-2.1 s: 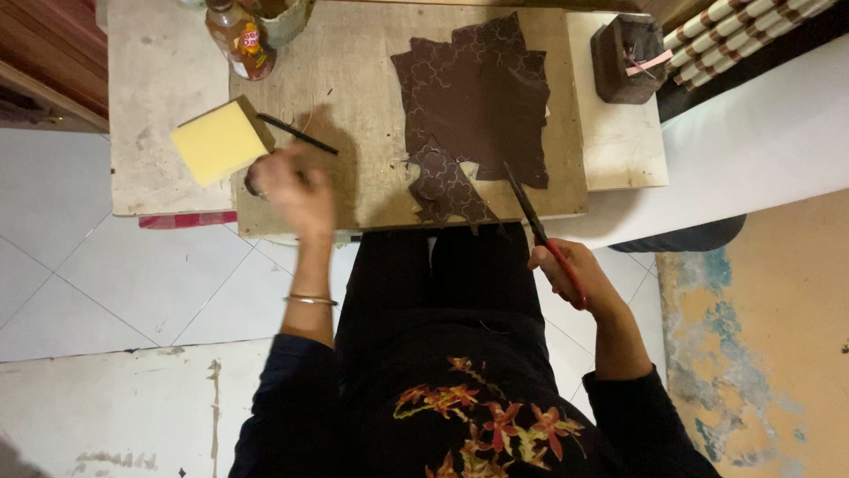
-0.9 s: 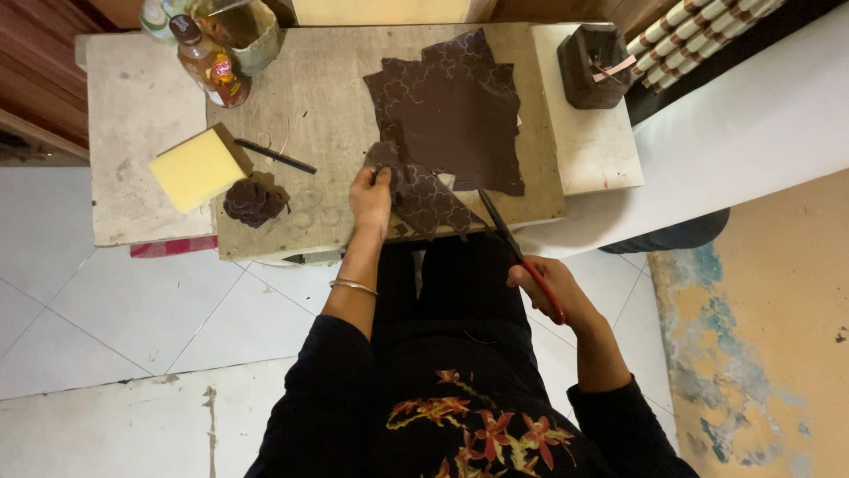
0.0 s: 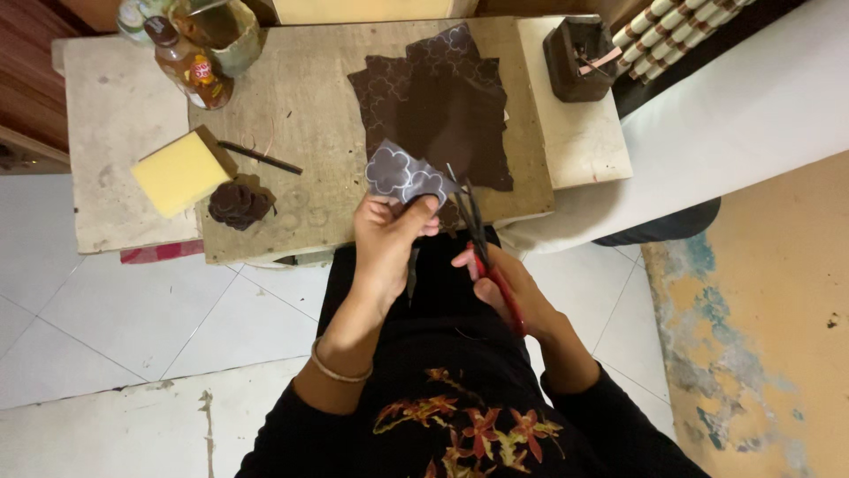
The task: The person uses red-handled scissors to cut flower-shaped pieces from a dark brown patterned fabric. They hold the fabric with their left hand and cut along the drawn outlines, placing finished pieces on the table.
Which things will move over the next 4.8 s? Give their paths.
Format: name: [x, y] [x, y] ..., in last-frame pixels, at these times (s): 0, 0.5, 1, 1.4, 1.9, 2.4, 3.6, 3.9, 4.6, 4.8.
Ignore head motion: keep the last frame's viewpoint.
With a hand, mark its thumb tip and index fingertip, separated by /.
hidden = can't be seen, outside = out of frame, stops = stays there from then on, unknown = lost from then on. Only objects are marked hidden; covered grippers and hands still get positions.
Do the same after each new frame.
red-handled scissors: [482, 255] [471, 262] [467, 265] [463, 264] [465, 265] [481, 255] [470, 270] [471, 271] [473, 271] [479, 274]
brown fabric piece with flower outline: [409, 178] [409, 204] [399, 215] [394, 220] [393, 217] [379, 205] [388, 203] [389, 203] [394, 206] [396, 209]
left hand: [433, 199]/[422, 193] [446, 227]/[424, 209] [438, 232]/[418, 213] [437, 235]/[418, 219] [434, 235]/[413, 217] [414, 230]/[401, 212] [419, 223]/[405, 193] [420, 224]/[407, 192] [425, 227]/[415, 190] [423, 233]/[415, 196]
right hand: [472, 289]/[460, 267] [468, 304]/[452, 279] [468, 312]/[463, 296] [475, 313]/[456, 298] [470, 313]/[470, 302] [501, 301]/[474, 285] [486, 315]/[476, 298] [489, 315]/[480, 301] [491, 315]/[487, 300] [498, 313]/[494, 299]

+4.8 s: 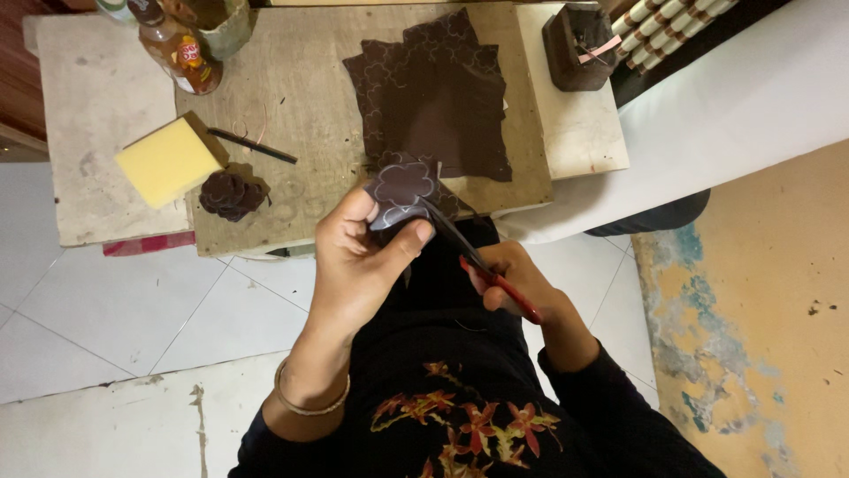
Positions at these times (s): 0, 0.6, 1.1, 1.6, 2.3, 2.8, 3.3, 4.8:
red-handled scissors: [480, 266] [463, 262] [476, 268] [486, 271] [477, 270] [472, 272] [469, 272] [508, 228]
brown fabric piece with flower outline: [401, 199] [410, 196] [405, 207] [410, 219] [407, 230] [410, 235] [409, 233] [388, 167]
left hand: [427, 224]/[419, 186] [424, 206]/[387, 186] [427, 220]/[422, 175] [440, 232]/[442, 184] [437, 251]/[441, 187] [443, 254]/[448, 188] [441, 255]/[448, 187] [405, 182]/[404, 136]
right hand: [501, 305]/[494, 291] [463, 307]/[465, 299] [481, 314]/[476, 289] [500, 320]/[484, 291] [506, 320]/[485, 297] [517, 319]/[481, 307] [509, 317]/[485, 306] [524, 242]/[510, 268]

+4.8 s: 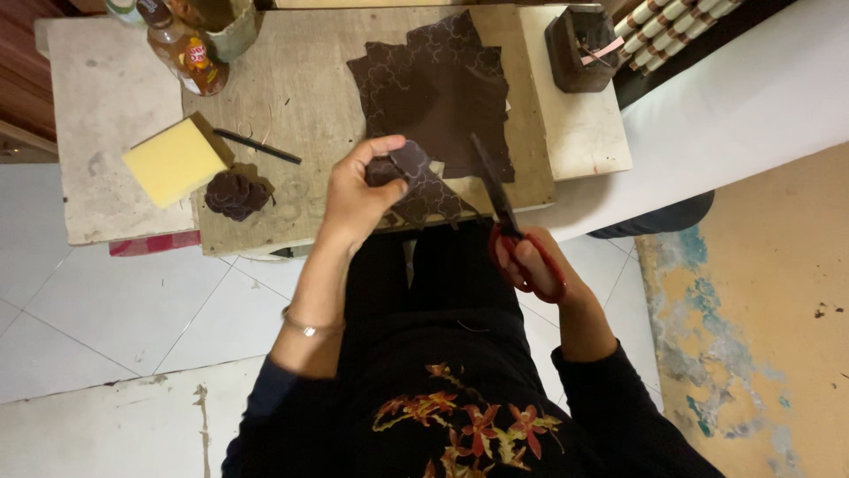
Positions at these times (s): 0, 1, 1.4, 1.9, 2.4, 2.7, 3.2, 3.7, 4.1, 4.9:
red-handled scissors: [511, 228] [482, 220] [489, 240] [465, 258] [462, 260] [459, 259] [463, 260] [461, 258] [456, 254] [468, 254]
brown fabric piece with flower outline: [391, 167] [434, 224] [420, 221] [420, 222] [415, 222] [414, 221] [409, 218] [407, 214] [413, 212] [413, 218]
brown fabric piece with flower outline: [413, 159] [394, 171] stops
left hand: [408, 183]/[407, 137] [441, 239]/[451, 212] [429, 223]/[427, 204] [435, 232]/[416, 201] [430, 231]/[411, 206] [430, 232]/[412, 208] [424, 231]/[403, 205] [421, 226]/[401, 203] [427, 221]/[409, 203] [426, 227]/[417, 210]
right hand: [526, 242]/[513, 268] [448, 246]/[449, 232] [477, 299]/[455, 257] [477, 322]/[443, 274] [479, 326]/[441, 275] [485, 319]/[447, 284] [501, 314]/[469, 291] [493, 307]/[470, 289] [483, 306]/[463, 289] [503, 303]/[474, 285]

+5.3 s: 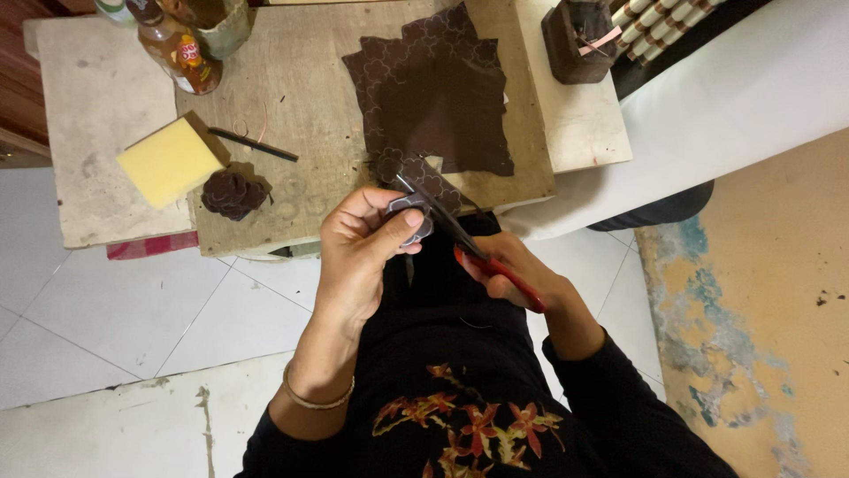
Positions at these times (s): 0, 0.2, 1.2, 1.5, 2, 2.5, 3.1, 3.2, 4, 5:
red-handled scissors: [471, 246] [469, 245] [470, 248] [471, 248] [473, 250] [468, 251] [477, 227] [475, 230] [457, 251] [464, 249]
brown fabric piece with flower outline: [410, 216] [409, 218] [398, 212] [397, 210] [401, 209] [401, 208] [390, 195] [386, 195] [401, 194] [406, 217]
left hand: [414, 212]/[409, 204] [410, 208]/[405, 204] [418, 212]/[393, 182] [417, 211]/[391, 182] [421, 215]/[397, 181] [417, 208]/[392, 181] [403, 198]/[389, 174] [406, 196]/[393, 169] [413, 206]/[401, 180] [411, 216]/[412, 215]
right hand: [507, 292]/[486, 276] [503, 290]/[485, 276] [510, 295]/[487, 277] [510, 293]/[493, 277] [512, 294]/[486, 284] [499, 288]/[482, 284] [502, 263]/[465, 262] [495, 271]/[464, 262] [470, 294]/[447, 280] [489, 291]/[461, 281]

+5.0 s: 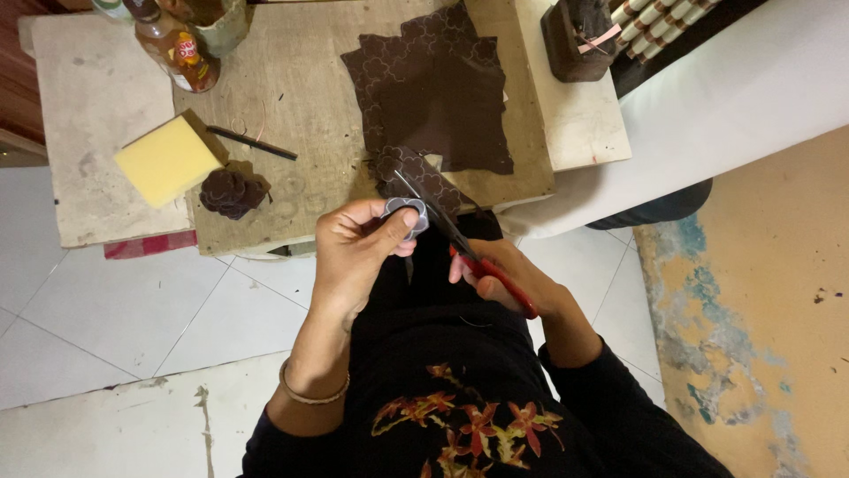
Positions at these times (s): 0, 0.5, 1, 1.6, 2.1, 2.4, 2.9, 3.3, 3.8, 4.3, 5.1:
red-handled scissors: [464, 247] [468, 243] [464, 247] [463, 237] [482, 227] [498, 228] [495, 229] [487, 238] [479, 231] [457, 246] [458, 251]
brown fabric piece with flower outline: [406, 215] [404, 215] [401, 212] [403, 205] [308, 189] [225, 184] stops
brown fabric piece with flower outline: [393, 163] [393, 163] [393, 163] [393, 163] [393, 163] [393, 163] [393, 163] [393, 159] [400, 162] [417, 196] [418, 210]
left hand: [412, 215]/[412, 214] [407, 213]/[410, 214] [407, 208]/[408, 210] [401, 202]/[407, 202] [291, 181]/[301, 173] [218, 174]/[210, 170] [312, 170]/[310, 153] [397, 172]/[377, 141] [384, 161]/[380, 158] [422, 202]/[408, 183] [429, 216]/[408, 202]
right hand: [490, 289]/[461, 280] [504, 281]/[468, 281] [495, 278]/[462, 282] [474, 267]/[463, 279] [496, 233]/[470, 263] [512, 233]/[486, 265] [505, 231]/[483, 262] [495, 243]/[476, 271] [479, 245]/[459, 250] [451, 288]/[437, 259] [446, 298]/[440, 262]

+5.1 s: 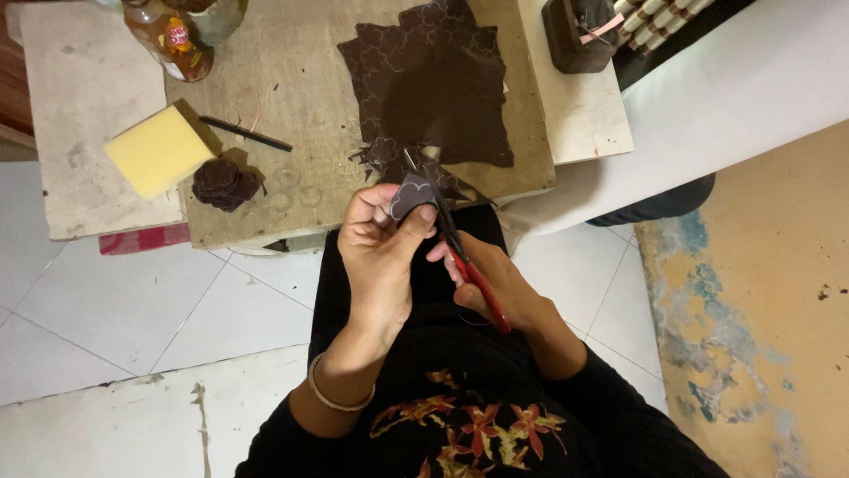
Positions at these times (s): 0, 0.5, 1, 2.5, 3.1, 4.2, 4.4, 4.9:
brown fabric piece with flower outline: [413, 197] [408, 194] [406, 196] [400, 203] [395, 201] [400, 208] [399, 209] [396, 201]
right hand: [444, 292]/[438, 257] [457, 290]/[436, 266] [474, 291]/[436, 265] [494, 287]/[459, 282] [493, 291]/[465, 278] [506, 293]/[470, 280] [505, 294]/[478, 280] [497, 294]/[472, 282]

